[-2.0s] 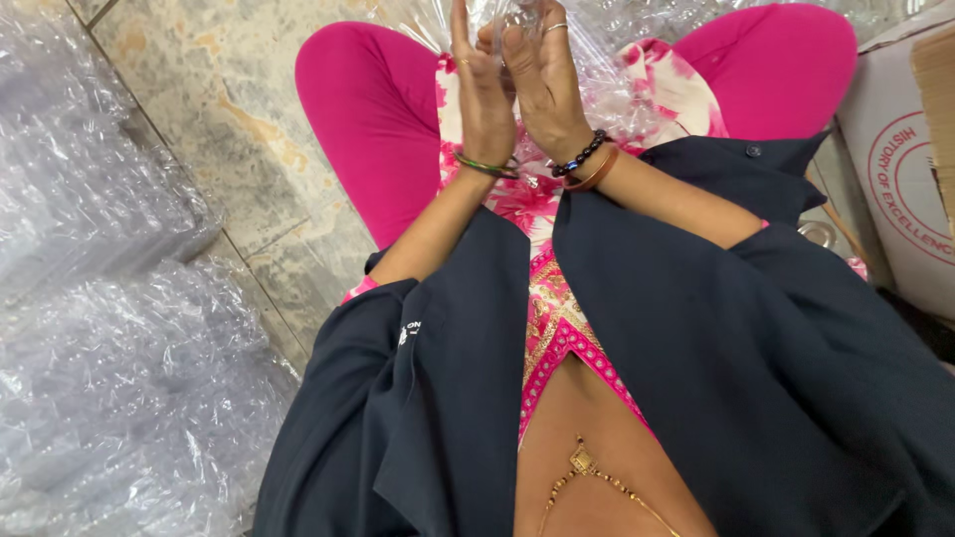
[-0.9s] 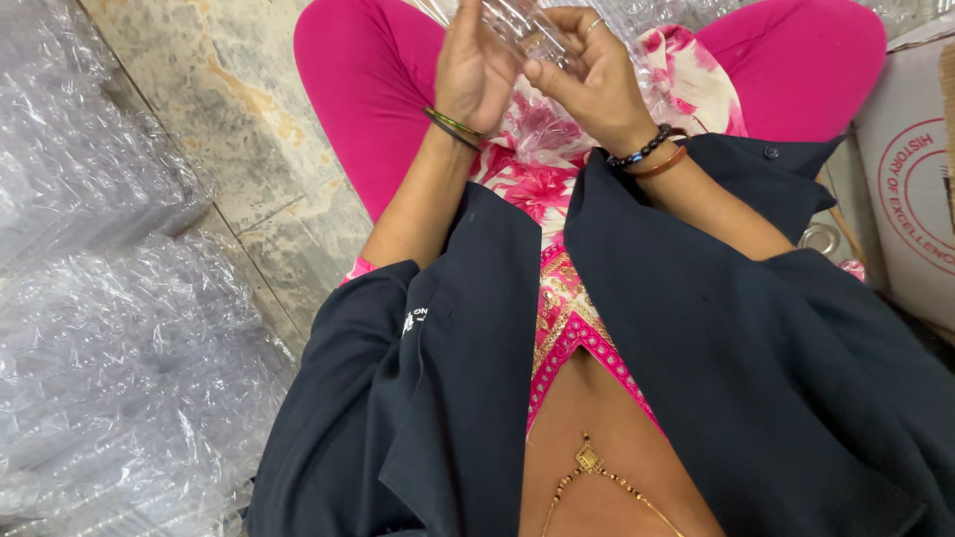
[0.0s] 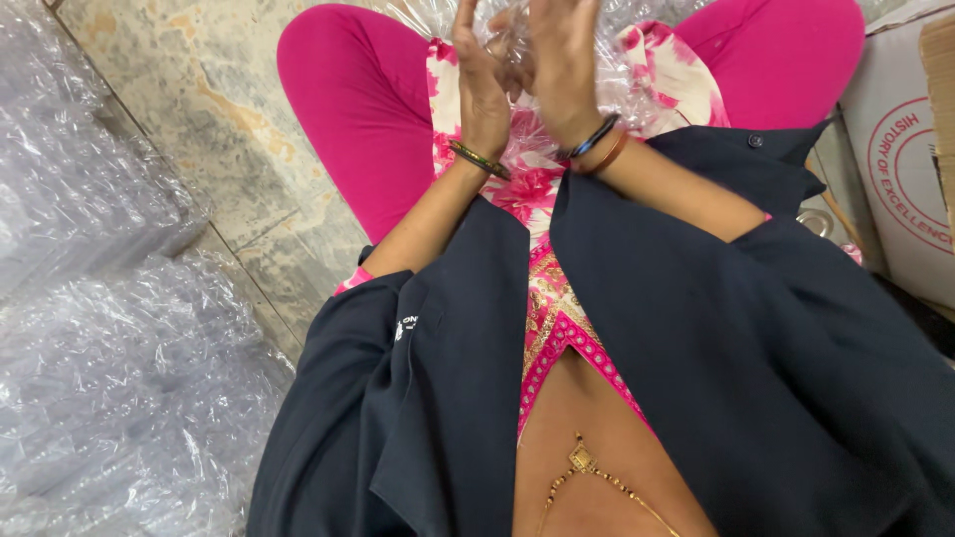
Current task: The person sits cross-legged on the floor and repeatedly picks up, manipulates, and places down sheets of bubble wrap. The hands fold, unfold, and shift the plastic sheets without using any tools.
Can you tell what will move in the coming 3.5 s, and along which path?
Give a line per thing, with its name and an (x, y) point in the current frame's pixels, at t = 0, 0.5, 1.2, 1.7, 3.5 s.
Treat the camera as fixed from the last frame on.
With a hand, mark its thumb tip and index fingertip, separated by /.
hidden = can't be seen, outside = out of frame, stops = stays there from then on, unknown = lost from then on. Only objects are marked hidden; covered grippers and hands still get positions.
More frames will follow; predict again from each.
stack of clear plastic pieces: (515, 37) (530, 46) (586, 17) outside outside
left hand: (459, 50)/outside (484, 8)/(510, 13) (587, 42)/outside (508, 6)/outside outside
right hand: (545, 30)/outside (559, 12)/(506, 34) outside outside outside

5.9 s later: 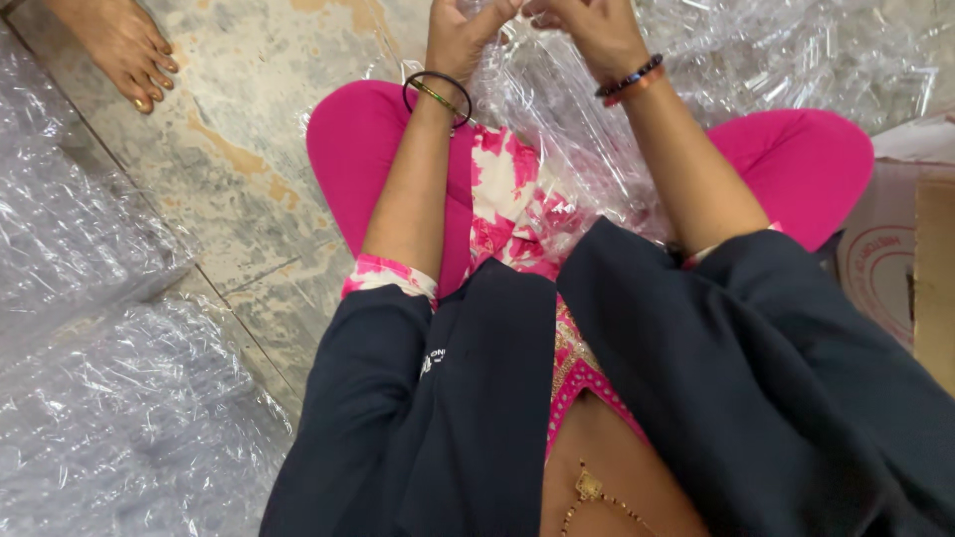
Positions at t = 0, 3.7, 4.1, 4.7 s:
stack of clear plastic pieces: (500, 12) (592, 220) (568, 215) (568, 215)
small clear plastic pieces: hidden hidden (584, 36) (504, 54)
left hand: outside (573, 221)/(582, 171) (527, 81)/(511, 38) (485, 38)/(496, 42)

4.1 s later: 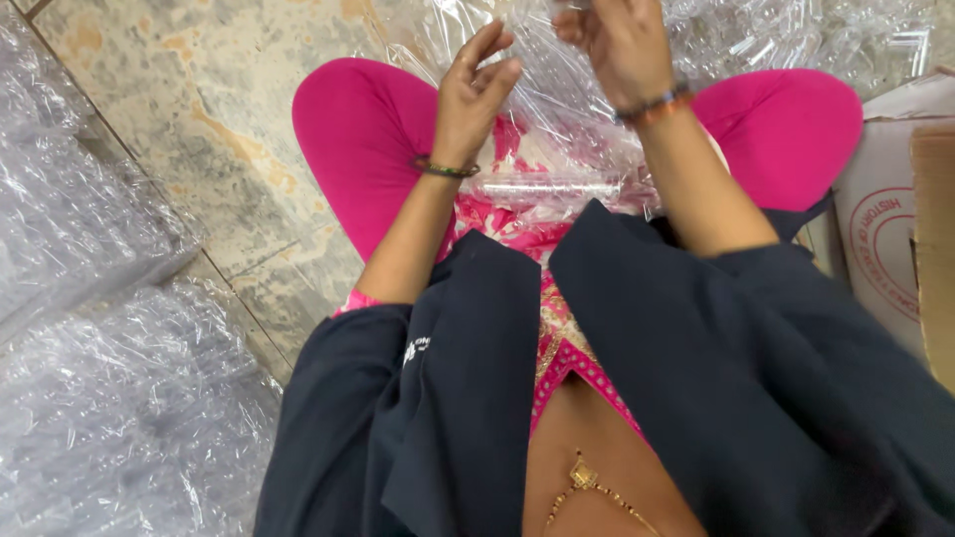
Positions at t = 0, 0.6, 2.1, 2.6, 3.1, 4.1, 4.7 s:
small clear plastic pieces: (570, 15) (490, 35) (504, 77) (486, 79) (501, 110) (578, 79) (560, 88)
left hand: (517, 65)/(501, 24) (470, 20)/(481, 24) (503, 36)/(513, 42) (471, 28)/(483, 40) (512, 68)/(521, 60) (563, 92)/(558, 57) (534, 70)/(541, 57)
right hand: outside (624, 44)/(589, 40) unknown

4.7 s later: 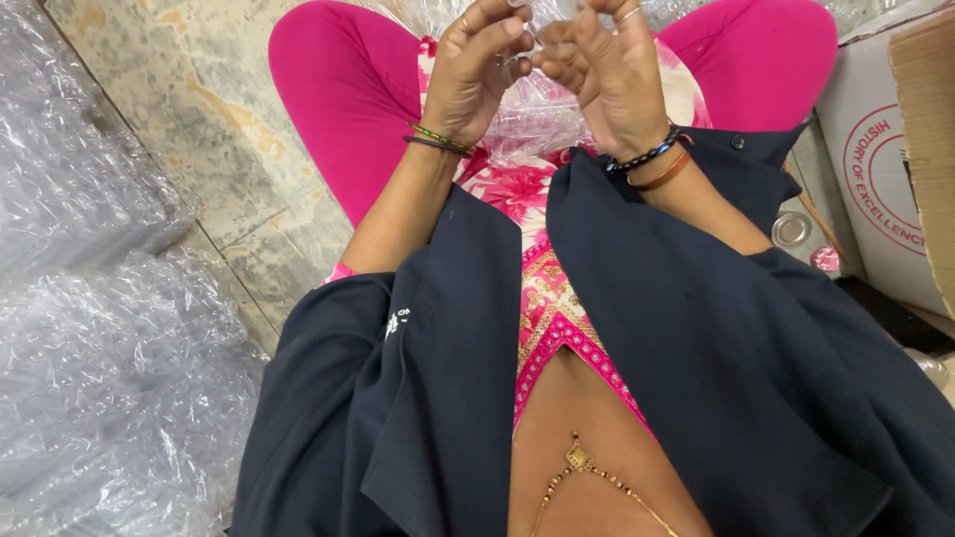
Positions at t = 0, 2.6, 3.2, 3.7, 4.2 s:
small clear plastic pieces: (534, 37) hidden (550, 23) (543, 27) hidden
left hand: (508, 21)/(515, 10) (531, 68)/(543, 53) (512, 17)/outside (510, 29)/(523, 10) (534, 153)/(539, 111)

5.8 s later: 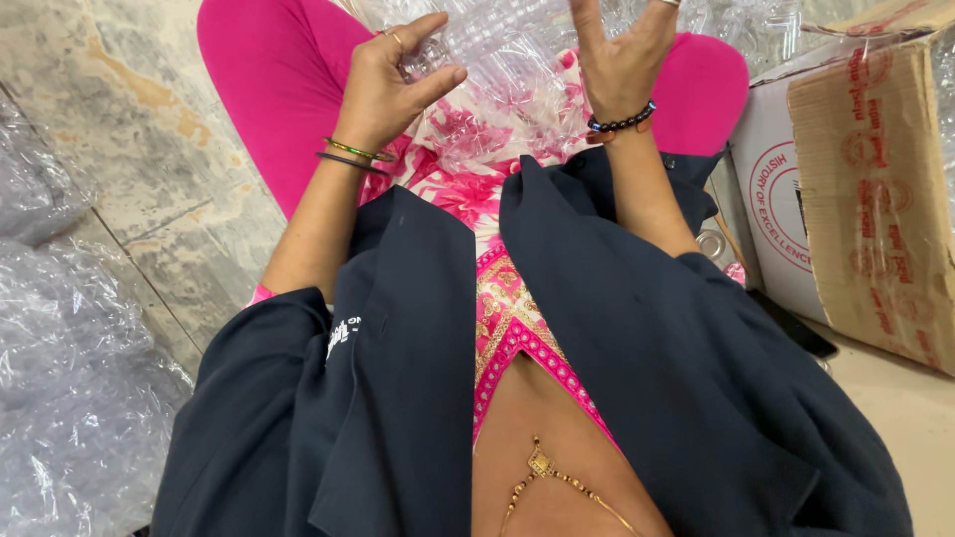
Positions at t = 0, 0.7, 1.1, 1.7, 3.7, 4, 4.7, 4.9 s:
stack of clear plastic pieces: (485, 30) (486, 16) (578, 70) (588, 106) hidden hidden hidden hidden
clear ribbed plastic pieces: hidden hidden hidden hidden hidden (580, 17) (537, 31) (524, 37)
left hand: (460, 75)/(440, 17) (500, 38)/outside (579, 108)/(555, 39) (468, 44)/(460, 83) (438, 47)/(444, 33) (517, 2)/(540, 19) outside outside
right hand: (569, 5)/outside (561, 29)/outside (561, 89)/(591, 45) (659, 156)/(673, 113) unknown

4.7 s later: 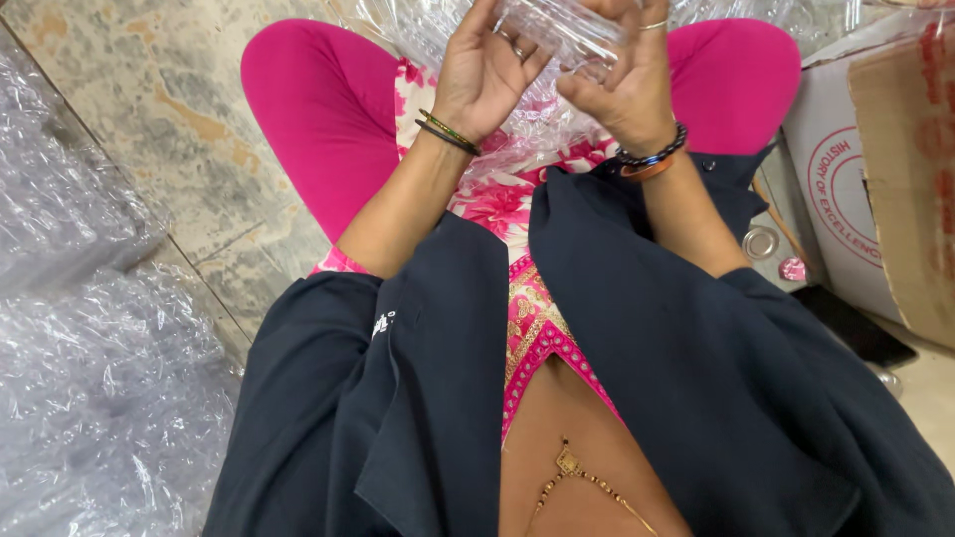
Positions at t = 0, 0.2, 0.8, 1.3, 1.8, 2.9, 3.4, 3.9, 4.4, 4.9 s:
clear ribbed plastic pieces: (564, 30) (551, 38) (548, 34) (624, 4) (530, 2) (512, 109) (524, 49) (577, 11) (497, 22) (501, 54)
left hand: outside (494, 6)/outside outside outside (482, 6)/outside (478, 61)/(489, 64) (487, 39)/(513, 13) (474, 41)/outside (468, 9)/outside outside
right hand: (565, 87)/outside (556, 83)/(578, 8) (563, 64)/(563, 16) outside (528, 17)/outside (559, 116)/(492, 125) (515, 85)/(535, 33) outside (489, 54)/outside (517, 62)/(492, 40)

